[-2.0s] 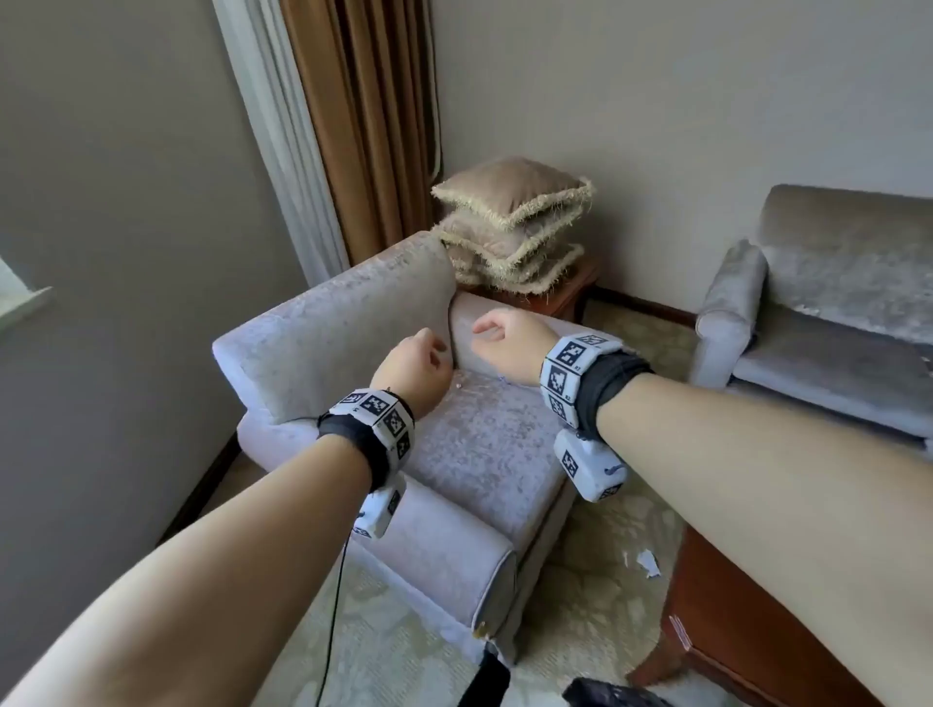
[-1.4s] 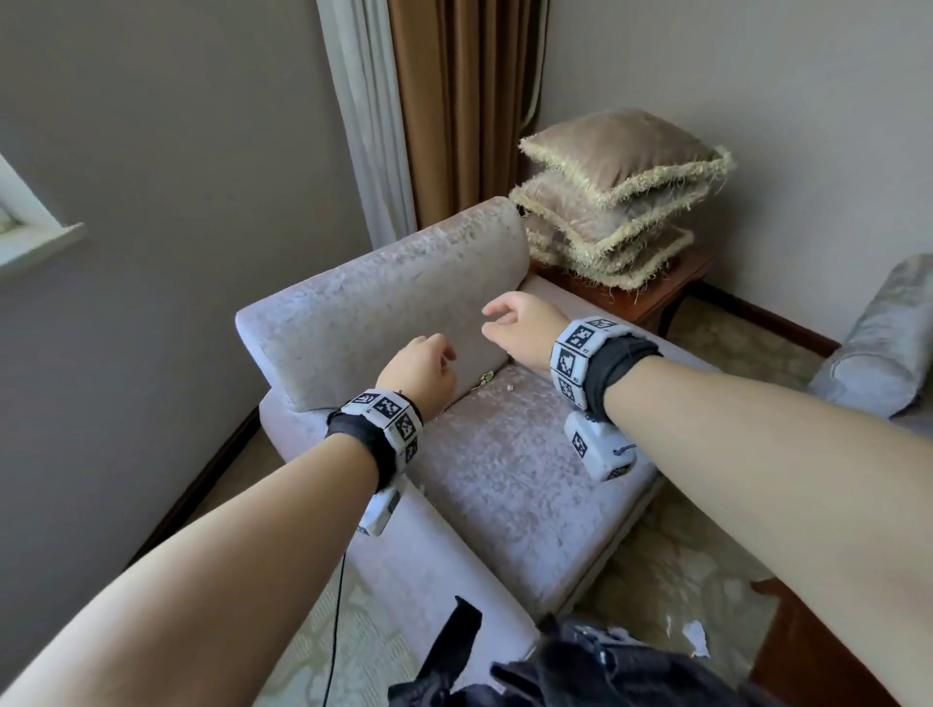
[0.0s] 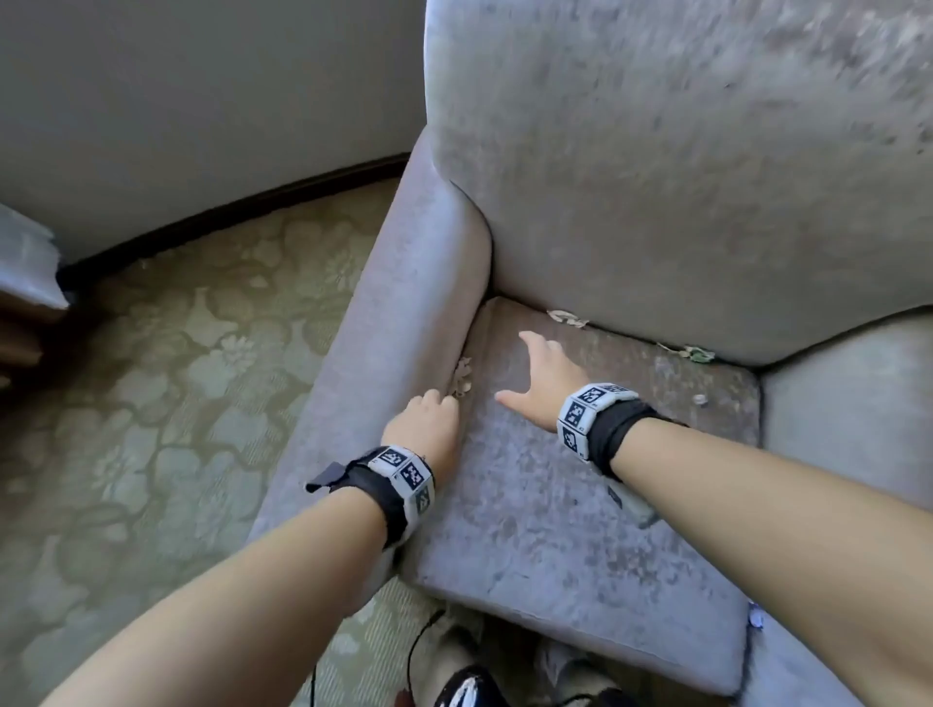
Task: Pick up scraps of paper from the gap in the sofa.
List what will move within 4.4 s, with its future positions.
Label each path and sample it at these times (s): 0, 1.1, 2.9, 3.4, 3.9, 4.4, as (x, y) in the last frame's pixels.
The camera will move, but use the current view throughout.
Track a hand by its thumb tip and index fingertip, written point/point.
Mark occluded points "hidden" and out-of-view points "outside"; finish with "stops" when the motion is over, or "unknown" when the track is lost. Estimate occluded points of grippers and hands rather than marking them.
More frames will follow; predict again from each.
green and white paper scrap: (692, 353) (692, 353) (668, 357) (746, 389) (811, 513) (782, 642)
left hand: (440, 427)/(446, 414) (442, 461)/(439, 437) (576, 342)/(555, 333) (589, 321)/(572, 335) (733, 403)/(704, 406) (750, 477)/(747, 479)
right hand: (494, 391)/(523, 332) (464, 377)/(461, 374) (678, 349)/(700, 362) (751, 378)/(732, 391) (802, 503)/(785, 495) (783, 627)/(767, 610)

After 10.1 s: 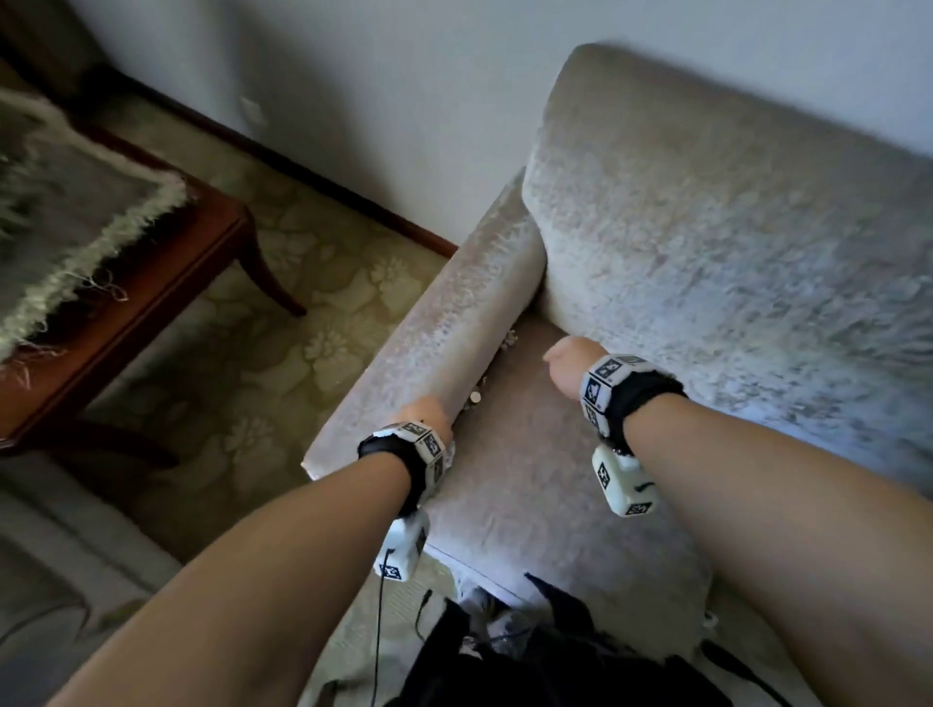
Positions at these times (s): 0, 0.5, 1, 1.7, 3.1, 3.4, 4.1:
crumpled paper scraps: (509, 340) (509, 340) (509, 340) (509, 340) hidden (506, 339) outside
crumpled white paper scraps: hidden (599, 352) (599, 352) (599, 352) hidden (617, 365) outside
right hand: (550, 361)/(549, 365) (486, 390)/(510, 381) (475, 395)/(481, 386) (529, 359)/(533, 381) unknown

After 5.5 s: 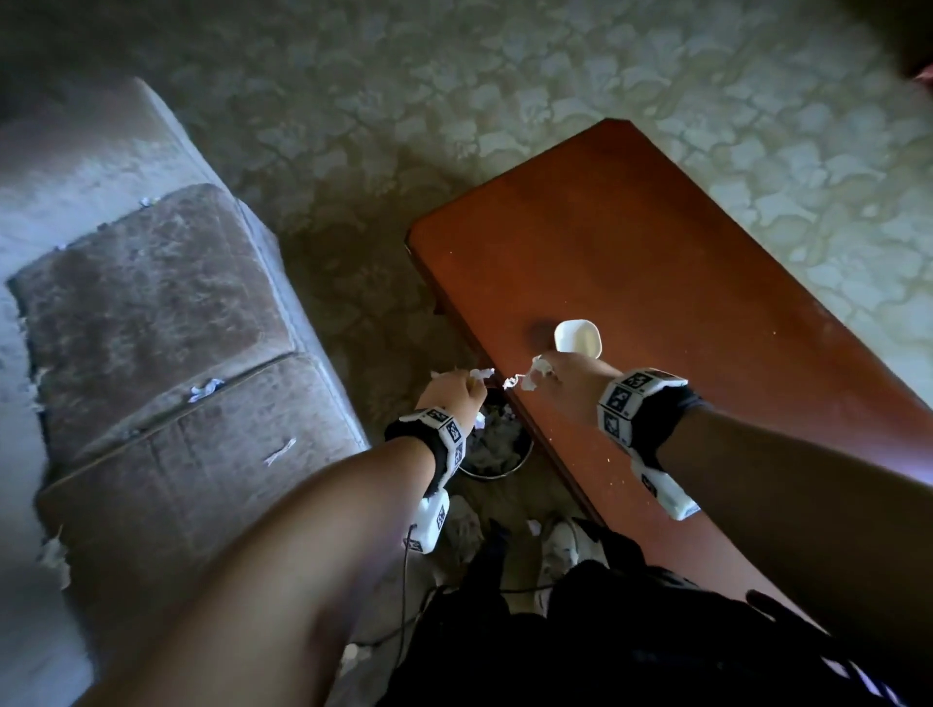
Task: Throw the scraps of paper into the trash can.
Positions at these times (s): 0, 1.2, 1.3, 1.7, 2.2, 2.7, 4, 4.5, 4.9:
silver coin: hidden hidden hidden hidden hidden hidden (570, 421) (611, 419) (608, 417)
crumpled paper scraps: (480, 376) (484, 412) hidden hidden hidden hidden hidden hidden hidden
crumpled white paper scraps: (536, 370) (513, 411) (514, 409) (514, 405) (507, 408) (518, 415) hidden (620, 425) (543, 413)
left hand: (477, 378)/(480, 380) (480, 424)/(474, 388) (477, 422)/(479, 393) (515, 409)/(515, 406) (491, 408)/(496, 405) (519, 404)/(527, 411) (488, 404)/(492, 402) (528, 416)/(531, 413) (523, 398)/(538, 407)
right hand: (536, 373)/(542, 381) (511, 410)/(512, 412) (511, 410)/(512, 411) (504, 417)/(508, 411) (514, 412)/(521, 415) (499, 430)/(516, 407) (571, 407)/(569, 410) (640, 402)/(618, 417) (543, 408)/(535, 402)

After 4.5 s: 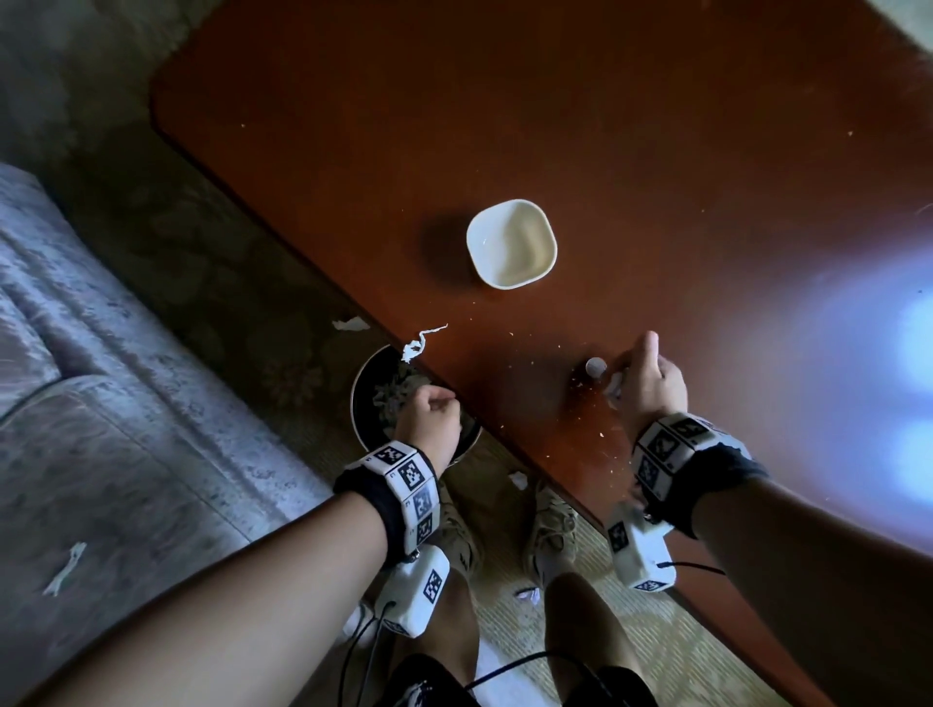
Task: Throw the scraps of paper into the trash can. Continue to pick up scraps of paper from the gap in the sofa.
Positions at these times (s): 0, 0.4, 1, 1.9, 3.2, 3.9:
silver coin: hidden hidden hidden (460, 398) (565, 392) hidden
crumpled white paper scraps: (614, 386) (475, 404) (454, 394) hidden hidden hidden
left hand: (455, 402)/(461, 394) (435, 380)/(465, 390) (477, 391)/(477, 371) (392, 384)/(386, 370) (325, 469)/(340, 461) outside
right hand: (644, 335)/(608, 373) (474, 394)/(457, 386) (475, 329)/(449, 382) (465, 411)/(460, 399) (392, 429)/(404, 463) outside

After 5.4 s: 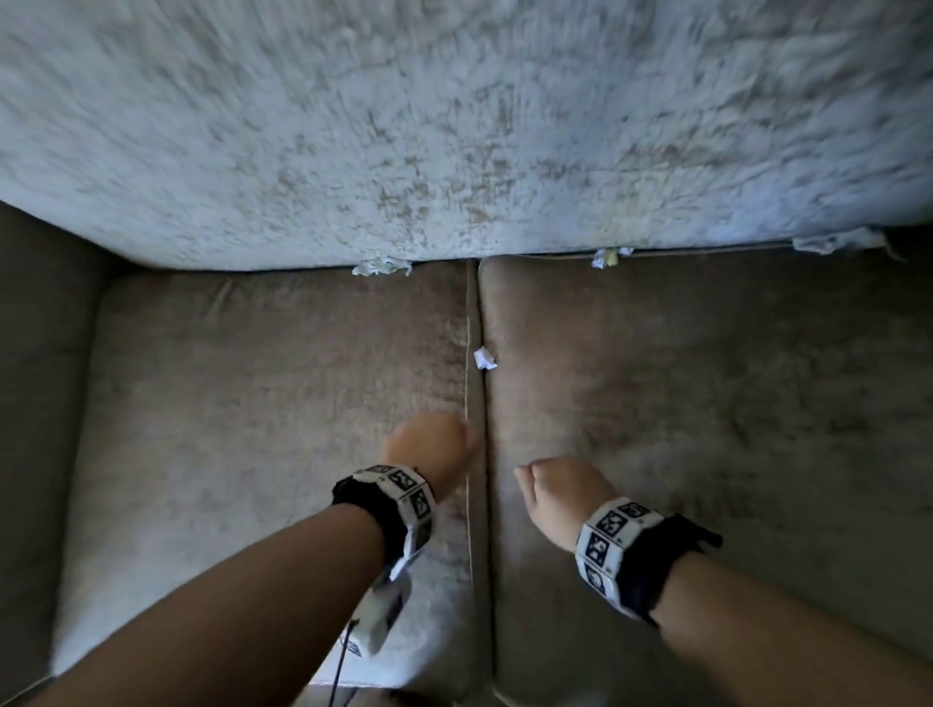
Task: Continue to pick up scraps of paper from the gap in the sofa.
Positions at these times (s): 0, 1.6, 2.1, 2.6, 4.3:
long white paper scrap: (843, 242) (843, 242) (843, 242) (843, 242) outside
left hand: (473, 425)/(455, 449) (385, 262)/(382, 278) (487, 234)/(476, 253) (660, 155)/(707, 163) (852, 327)/(823, 326)
right hand: (514, 467)/(531, 500) (491, 327)/(496, 341) (755, 320)/(748, 331) outside outside

